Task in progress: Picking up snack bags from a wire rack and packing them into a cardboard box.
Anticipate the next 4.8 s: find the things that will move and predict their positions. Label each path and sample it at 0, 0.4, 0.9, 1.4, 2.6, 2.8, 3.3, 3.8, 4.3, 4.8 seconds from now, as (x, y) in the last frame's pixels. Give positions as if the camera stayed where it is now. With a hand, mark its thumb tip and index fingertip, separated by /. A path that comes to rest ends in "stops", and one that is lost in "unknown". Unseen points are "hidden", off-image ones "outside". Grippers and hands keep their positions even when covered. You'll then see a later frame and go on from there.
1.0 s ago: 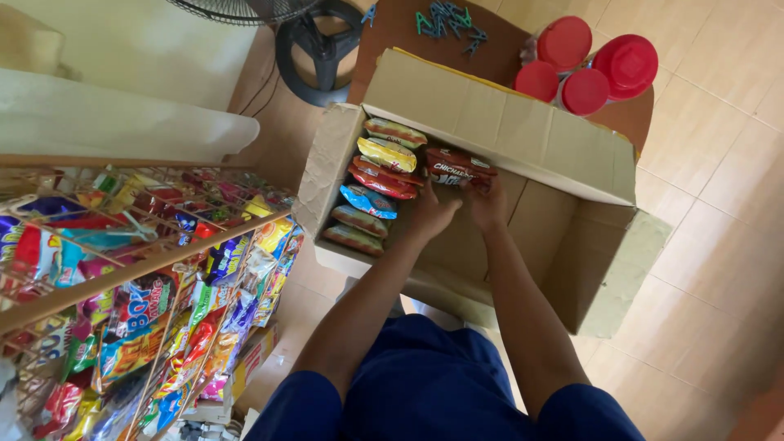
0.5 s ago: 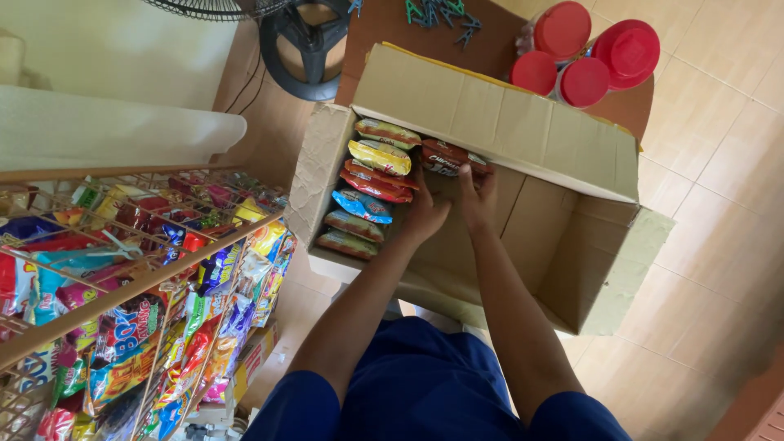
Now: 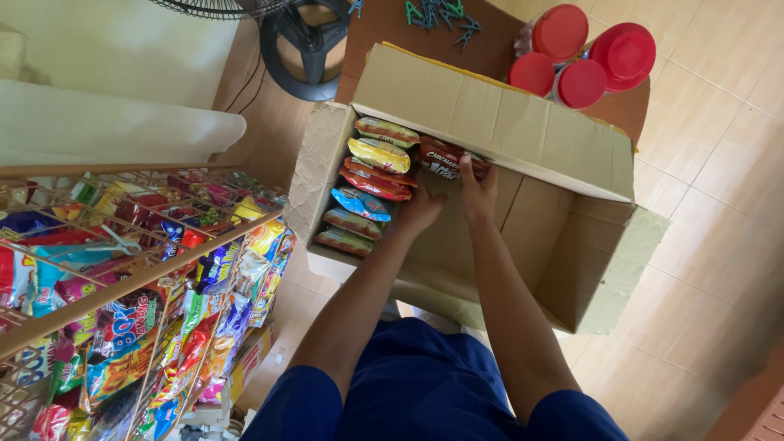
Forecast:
dark red-brown snack bag: (450, 160) (444, 174) (375, 206) stops
left hand: (447, 196)/(419, 161) (449, 216)/(434, 191) (422, 249)/(418, 247) (336, 308)/(338, 300) outside outside outside outside outside outside
right hand: (469, 159)/(477, 155) (471, 182)/(483, 178) (449, 244)/(453, 230) (372, 281)/(364, 265) outside outside outside outside outside outside

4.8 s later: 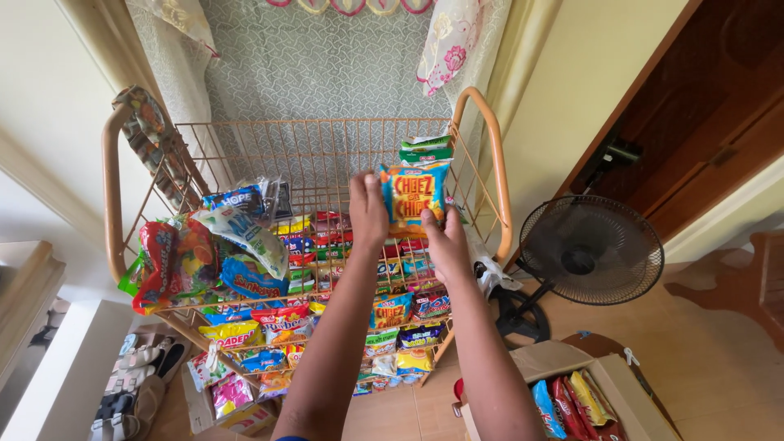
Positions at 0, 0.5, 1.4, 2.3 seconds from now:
blue and orange cheese chips bag: (414, 200) (412, 190) (395, 231) (412, 216)
left hand: (368, 178)/(373, 173) (408, 196)/(393, 181) (367, 212)/(367, 223) (371, 222)/(372, 218)
right hand: (424, 211)/(425, 205) (435, 216)/(426, 209) (408, 222)/(407, 213) (435, 207)/(431, 204)

